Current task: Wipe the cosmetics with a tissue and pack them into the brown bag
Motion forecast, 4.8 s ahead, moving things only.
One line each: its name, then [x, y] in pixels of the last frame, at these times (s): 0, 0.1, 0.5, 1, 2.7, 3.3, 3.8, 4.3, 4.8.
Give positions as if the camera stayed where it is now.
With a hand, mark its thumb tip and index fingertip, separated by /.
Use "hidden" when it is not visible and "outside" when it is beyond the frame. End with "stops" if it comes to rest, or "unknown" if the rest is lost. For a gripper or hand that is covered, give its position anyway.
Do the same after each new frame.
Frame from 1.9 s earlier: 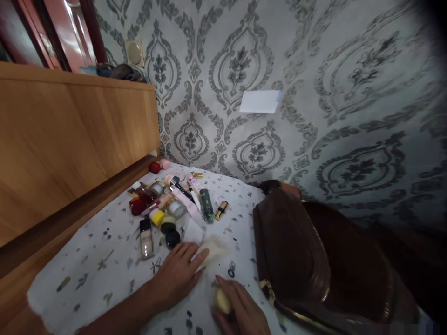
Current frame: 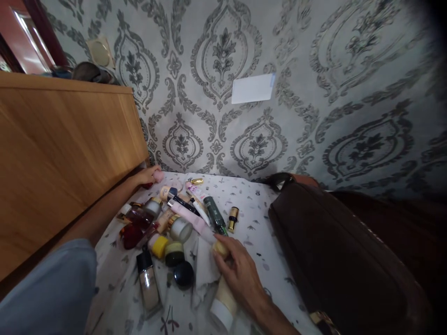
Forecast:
small round yellow jar: [220, 248] [220, 249] [220, 249] [220, 248] [220, 247] [218, 247] [207, 232] [206, 236] [207, 237]
red jar with rose-gold lid: [147, 185] [147, 185] [147, 185] [147, 185] [137, 188] [164, 250] [181, 324] hidden hidden
small round pink cosmetic: [158, 175] [158, 178] [156, 180] [157, 176] [153, 186] stops
left hand: [158, 182]/[160, 175] [156, 185]/[158, 179] [160, 185]/[160, 176] [158, 184]/[159, 172] [144, 186]/[148, 169] [172, 254]/[180, 215] outside/[200, 309] outside/[207, 316] [218, 315]/[225, 295]
right hand: [217, 251]/[213, 237] [217, 251]/[212, 237] [217, 251]/[213, 237] [217, 251]/[213, 237] [216, 252]/[213, 236] [216, 254]/[212, 236] [208, 244]/[204, 228] [209, 257]/[208, 261] unknown

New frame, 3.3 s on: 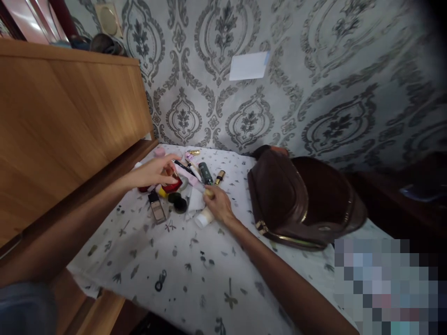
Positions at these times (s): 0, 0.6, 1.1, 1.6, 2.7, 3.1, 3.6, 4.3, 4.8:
small round yellow jar: [208, 194] [201, 183] stops
cream tube with white cap: [206, 216] [206, 216] [206, 216] [207, 213] [194, 173] stops
white tissue: [196, 200] [196, 200] [195, 199] hidden [239, 240] [237, 230] [244, 225] [217, 207] [237, 235]
red jar with rose-gold lid: [171, 181] [181, 222] hidden hidden [184, 236] [187, 230] [229, 259] [226, 246] [232, 250]
left hand: [177, 181]/[182, 163] [184, 231]/[192, 214] [193, 234]/[196, 217] [203, 217]/[208, 211] [204, 208]/[203, 198] [193, 231]/[189, 220] [233, 235]/[230, 228] [212, 200]/[211, 202] [237, 238]/[233, 239]
right hand: [206, 195]/[204, 186] [201, 188]/[199, 179] [201, 194]/[200, 196] unknown

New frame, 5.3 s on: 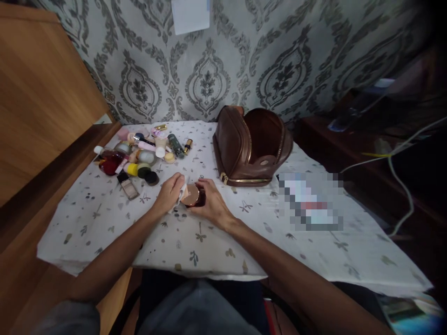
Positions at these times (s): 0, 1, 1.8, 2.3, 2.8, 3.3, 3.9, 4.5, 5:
white tissue: [184, 191] [203, 198] [201, 183] [193, 184] [198, 185] [200, 197] [191, 193] stops
red jar with rose-gold lid: [194, 195] hidden [201, 198] [204, 193] [203, 196] [205, 200] [199, 201] [195, 202] [192, 202]
left hand: [184, 176]/[179, 186] [191, 198]/[198, 206] [192, 191]/[197, 183] [199, 194]/[185, 193] [188, 185]/[196, 181] [201, 203]/[205, 196] [193, 190]/[189, 194] [187, 195]/[190, 198] [185, 194]/[189, 196]

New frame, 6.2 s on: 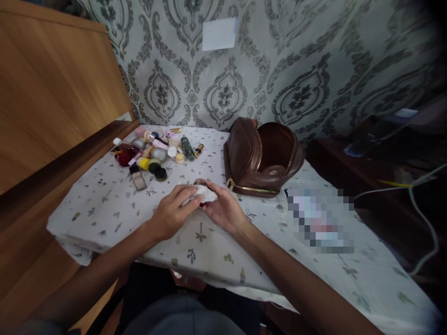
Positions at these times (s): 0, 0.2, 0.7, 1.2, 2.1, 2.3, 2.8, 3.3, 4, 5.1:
white tissue: [205, 194] [210, 198] [207, 194] [199, 189] [209, 203] [198, 187] [202, 189] [201, 190] [215, 185] [192, 185]
red jar with rose-gold lid: [202, 186] [205, 187] [209, 187] [213, 194] [219, 186] [215, 188] [221, 187] [217, 187] [220, 191] [209, 194]
left hand: [194, 203]/[204, 200] [196, 205]/[207, 202] [195, 198]/[206, 194] [191, 190]/[200, 187] [198, 201]/[207, 203] [192, 187]/[200, 187] [198, 188]/[205, 188] [193, 188]/[200, 187] [203, 195]/[217, 188] [195, 188]/[194, 191]
right hand: [211, 185]/[199, 182] [217, 178]/[202, 182] [215, 180]/[209, 184] [215, 185]/[213, 186] [226, 174]/[213, 181] [224, 175]/[214, 182] [228, 174]/[217, 182] [225, 174]/[212, 178] [220, 179]/[214, 179] [214, 181]/[205, 183]

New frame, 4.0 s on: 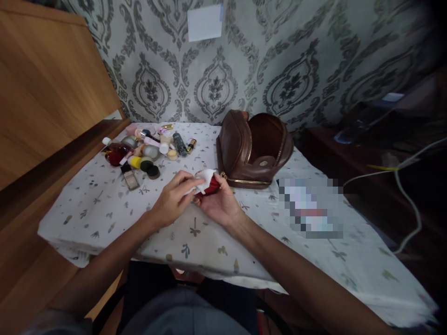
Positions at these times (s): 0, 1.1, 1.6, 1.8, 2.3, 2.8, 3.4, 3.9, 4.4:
white tissue: [205, 180] [183, 181] [185, 180] [192, 186] [189, 191] [192, 190] [193, 190] [180, 194] [179, 183]
red jar with rose-gold lid: [212, 185] [200, 188] [200, 185] [205, 183] [206, 180] [200, 184] [202, 184] [198, 185] [192, 195]
left hand: [193, 190]/[207, 182] [185, 183]/[185, 187] [185, 186]/[191, 177] [185, 191]/[197, 179] [187, 190]/[195, 182] [190, 192]/[198, 185] [189, 194]/[198, 187] [181, 195]/[186, 188] [180, 183]/[181, 186]
right hand: [211, 173]/[205, 174] [205, 175]/[196, 178] [206, 174]/[198, 174] [209, 171]/[201, 172] [215, 169]/[203, 173] [204, 176]/[202, 174] [209, 171]/[198, 177] [193, 190]/[199, 171] [183, 206]/[188, 187]

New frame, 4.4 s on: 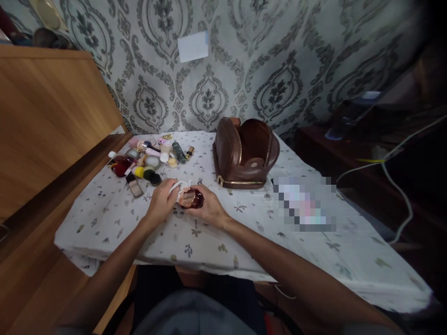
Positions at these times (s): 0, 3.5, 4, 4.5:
white tissue: [179, 188] [188, 190] [188, 187] [183, 184]
red jar with rose-gold lid: [191, 198] [244, 136] hidden hidden
left hand: [179, 188]/[181, 191] [191, 186]/[191, 185] [190, 182]/[193, 187] [183, 179]/[187, 182]
right hand: [183, 209]/[187, 192] [237, 123]/[237, 123] unknown

